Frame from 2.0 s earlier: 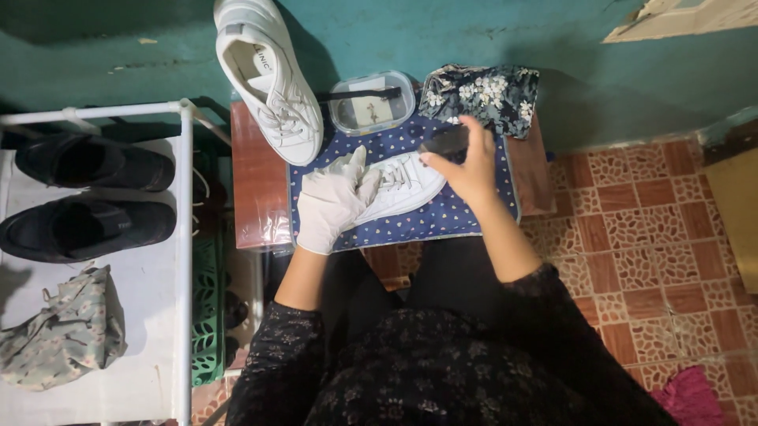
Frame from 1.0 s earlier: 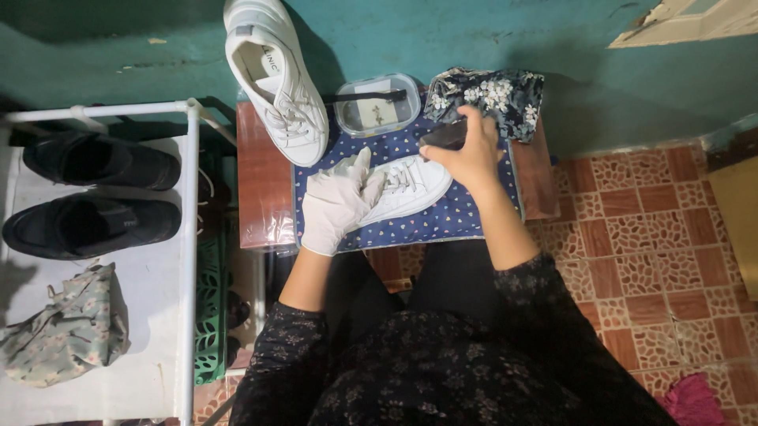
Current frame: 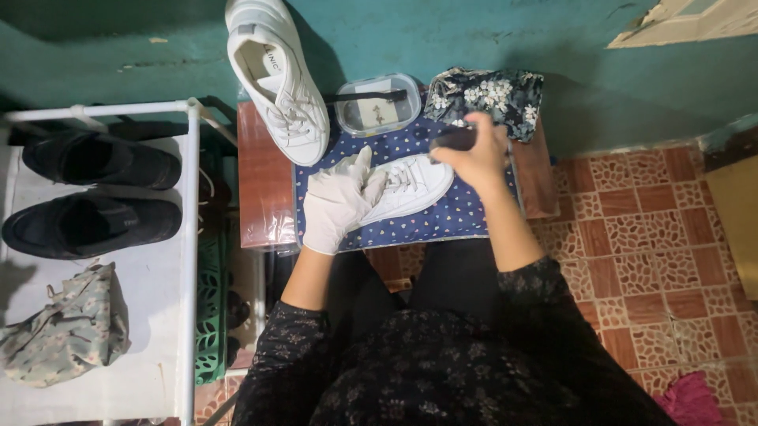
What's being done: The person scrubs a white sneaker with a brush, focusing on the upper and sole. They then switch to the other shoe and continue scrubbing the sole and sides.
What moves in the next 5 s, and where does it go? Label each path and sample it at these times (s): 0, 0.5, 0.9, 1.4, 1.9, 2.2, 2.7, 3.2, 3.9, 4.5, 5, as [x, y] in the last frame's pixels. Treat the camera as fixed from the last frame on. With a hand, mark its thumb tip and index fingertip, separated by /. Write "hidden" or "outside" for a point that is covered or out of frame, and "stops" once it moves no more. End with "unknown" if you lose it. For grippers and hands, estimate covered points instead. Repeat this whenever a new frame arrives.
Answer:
white sneaker: [388, 191] [387, 191] [389, 192] [388, 191] [391, 188] [391, 186] [386, 188] [393, 188] [373, 177] [306, 200] [318, 205]
dark scrub brush: [454, 141] [456, 159] [471, 163] [443, 192] [497, 166] [451, 195] [498, 170] [513, 164] [512, 162] [530, 160] [529, 185]
left hand: [383, 178]/[365, 150] [383, 180]/[366, 152] [384, 178]/[366, 154] [384, 179]/[366, 151] [384, 177]/[366, 152] [384, 175]/[369, 154] [348, 164]/[340, 138] [384, 191]/[359, 192] [351, 195]/[350, 180] [301, 206]/[281, 197] [301, 217]/[283, 215]
right hand: [433, 157]/[466, 122] [440, 179]/[468, 138] [452, 173]/[493, 137] [430, 213]/[456, 167] [473, 183]/[522, 148] [436, 218]/[463, 177] [471, 191]/[527, 156] [480, 175]/[538, 154] [482, 171]/[535, 152] [549, 160]/[534, 142] [545, 197]/[525, 164]

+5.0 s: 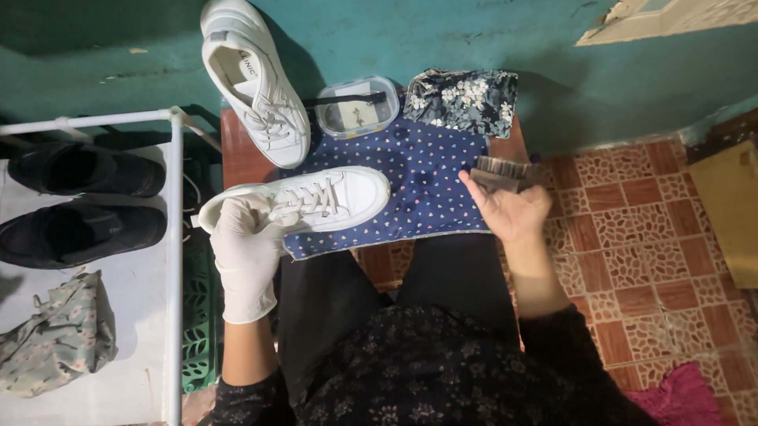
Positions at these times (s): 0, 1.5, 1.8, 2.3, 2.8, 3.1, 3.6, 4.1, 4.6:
white sneaker: [296, 202] [248, 212] [212, 226] [197, 196] [225, 107] [235, 79] [242, 88] stops
white sneaker: [255, 85] [255, 85] [255, 85] [264, 85] [397, 111] [439, 127] [449, 129] [438, 132] [426, 141]
dark scrub brush: [503, 176] [473, 170] [473, 170] [473, 170] [473, 170] hidden hidden hidden hidden
left hand: [282, 215]/[263, 213] [246, 220]/[225, 221] [210, 241]/[190, 236] [224, 225]/[210, 206] [208, 115]/[218, 126] [253, 113]/[228, 116] [239, 93]/[225, 112] [240, 107]/[239, 109] [256, 124]/[243, 106]
right hand: [522, 188]/[502, 158] [388, 140]/[403, 113] [262, 128]/[252, 73] [264, 121]/[273, 101] [395, 150]/[419, 132] [435, 165]/[465, 151] [447, 168]/[473, 158] [432, 171]/[460, 159] [424, 176]/[449, 165]

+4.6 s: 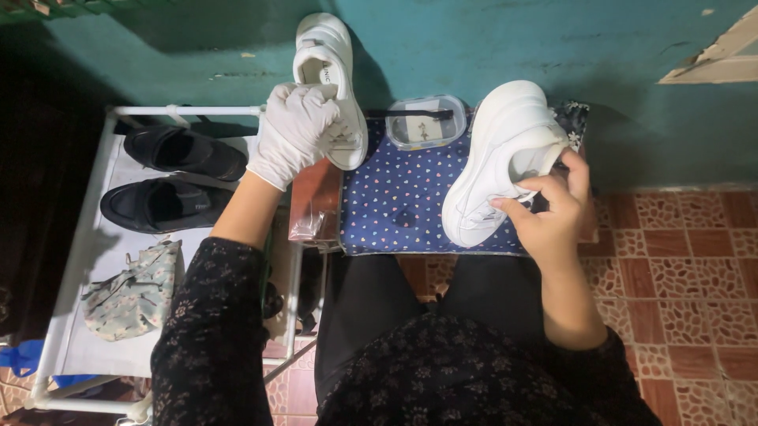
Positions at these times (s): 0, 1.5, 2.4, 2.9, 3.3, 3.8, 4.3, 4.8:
white sneaker: [502, 161] [424, 200] [460, 199] [456, 194] [451, 201] [433, 196] stops
dark scrub brush: hidden [568, 191] [618, 203] [600, 184] [511, 105] [414, 104] [407, 117] [405, 120]
left hand: [340, 129]/[333, 111] [378, 211]/[375, 173] [421, 202]/[405, 213] [420, 226]/[421, 194] [425, 235]/[417, 200] [419, 238]/[415, 198] stops
right hand: [496, 194]/[523, 187] [567, 196]/[592, 153] [639, 198]/[676, 194] [621, 181]/[623, 187] [528, 87]/[538, 95] [423, 117]/[416, 101] [416, 131]/[407, 125] [414, 129]/[406, 126]

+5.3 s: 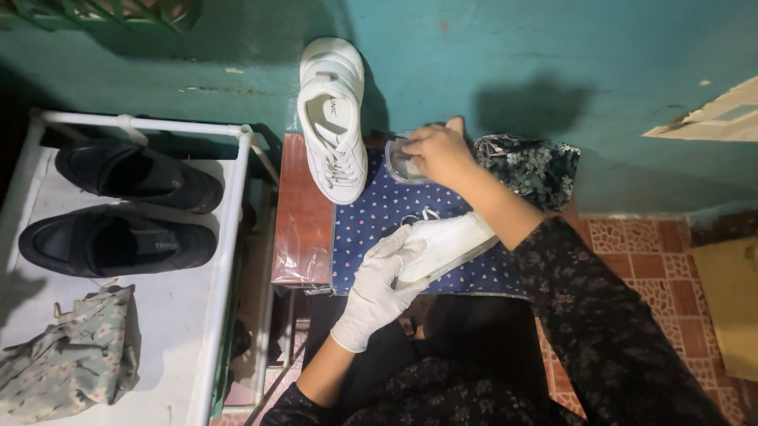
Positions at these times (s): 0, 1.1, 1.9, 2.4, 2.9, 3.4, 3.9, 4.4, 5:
white sneaker: [448, 245] [456, 248] [477, 229] [475, 228] [467, 224] [473, 224] [478, 224] stops
dark scrub brush: [411, 154] [469, 152] [491, 244] [480, 251] [477, 258] [470, 265] [462, 273] [467, 274] [478, 266]
left hand: [426, 283]/[424, 242] [408, 308]/[413, 254] [469, 307]/[440, 266] [461, 305]/[467, 246] [409, 252]/[428, 231] [473, 299]/[461, 236] [464, 283]/[465, 242] [465, 277]/[463, 238] [475, 275]/[467, 233]
right hand: [414, 158]/[403, 154] [470, 151]/[480, 125] [498, 237]/[515, 221] [481, 263]/[500, 237] [470, 272]/[494, 242] [470, 277]/[492, 248] [464, 287]/[488, 257] [464, 286]/[489, 255] [468, 282]/[490, 253]

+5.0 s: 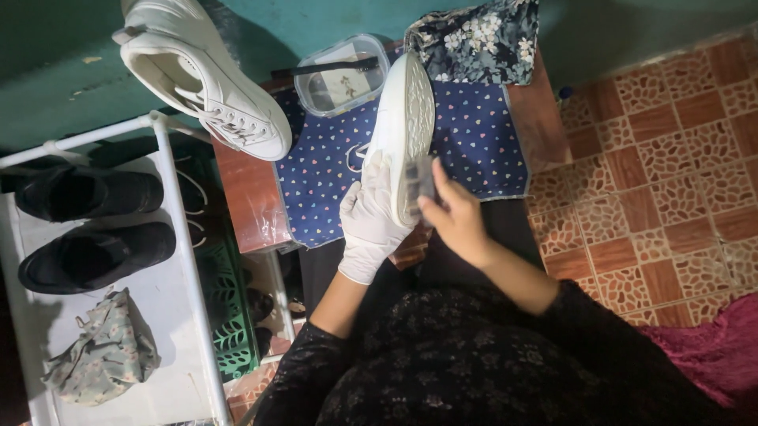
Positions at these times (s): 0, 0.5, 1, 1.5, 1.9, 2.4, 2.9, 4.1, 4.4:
dark scrub brush: [419, 186] [414, 189] [406, 198] [431, 186] [413, 183] [405, 191] [403, 206] [411, 187] [424, 173]
left hand: [408, 198]/[392, 154] [347, 180]/[379, 163] [387, 186]/[389, 164] [405, 200]/[391, 166] [407, 194]/[394, 168] [408, 197]/[388, 159] [339, 172]/[366, 164] [334, 171]/[358, 166] [344, 171]/[370, 164]
right hand: [416, 205]/[426, 168] [413, 211]/[421, 173] [412, 216]/[416, 178] [426, 205]/[433, 160] [419, 208]/[422, 176] [419, 204]/[410, 188] [419, 210]/[408, 201] [417, 213]/[418, 187] [425, 191]/[435, 157]

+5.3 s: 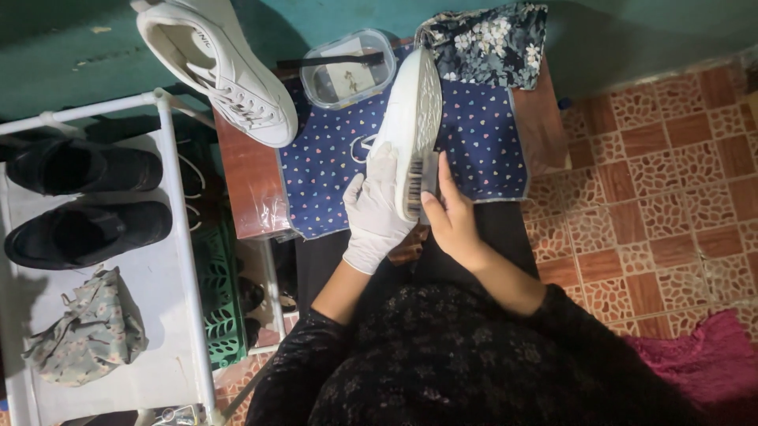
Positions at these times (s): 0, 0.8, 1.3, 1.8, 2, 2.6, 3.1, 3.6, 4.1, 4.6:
dark scrub brush: [422, 185] [424, 184] [428, 183] [433, 177] [430, 178] [429, 180] [424, 184] [425, 195] [449, 164] [435, 178]
left hand: [402, 177]/[388, 160] [413, 195]/[411, 152] [413, 195]/[411, 152] [414, 194]/[411, 149] [415, 195]/[413, 151] [415, 184]/[407, 151] [396, 169]/[402, 148] [371, 159]/[396, 145] [362, 165]/[387, 144] [384, 188]/[395, 158]
right hand: [429, 196]/[443, 158] [433, 199]/[445, 164] [435, 196]/[448, 162] [439, 190]/[451, 156] [436, 190]/[449, 156] [436, 194]/[448, 160] [432, 199]/[444, 164] [434, 207]/[445, 173] [448, 177]/[464, 144] [437, 192]/[448, 157]

